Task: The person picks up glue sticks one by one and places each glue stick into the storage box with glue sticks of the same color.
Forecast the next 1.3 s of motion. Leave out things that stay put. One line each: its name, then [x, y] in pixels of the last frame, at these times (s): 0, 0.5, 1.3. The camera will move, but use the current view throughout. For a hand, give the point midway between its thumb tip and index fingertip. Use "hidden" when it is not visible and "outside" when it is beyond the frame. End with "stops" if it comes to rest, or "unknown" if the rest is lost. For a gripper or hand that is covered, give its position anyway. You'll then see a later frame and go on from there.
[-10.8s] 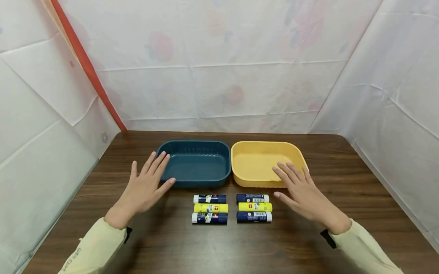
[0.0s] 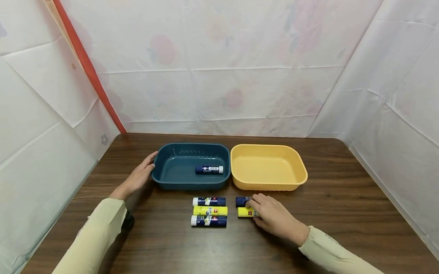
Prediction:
yellow glue stick: [253, 212] [253, 213] [257, 192]
right hand: [244, 215] [244, 214] [249, 195]

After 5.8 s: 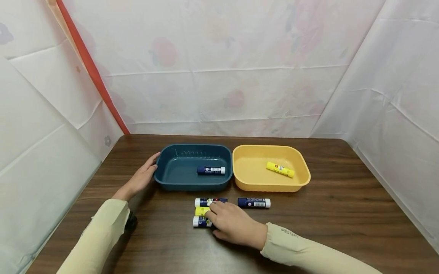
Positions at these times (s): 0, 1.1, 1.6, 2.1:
dark blue glue stick with white cap: [209, 222] [209, 216] [210, 194] [206, 173]
right hand: [204, 226] [204, 216] [204, 194] [199, 174]

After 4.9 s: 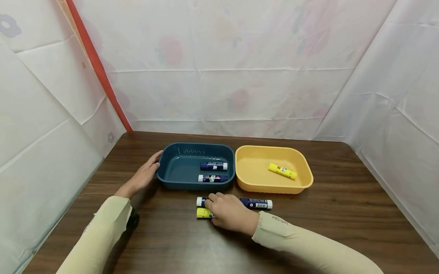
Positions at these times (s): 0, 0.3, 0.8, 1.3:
yellow glue stick: [211, 214] [212, 215] [221, 201] [250, 166]
right hand: [204, 214] [204, 214] [214, 202] [243, 169]

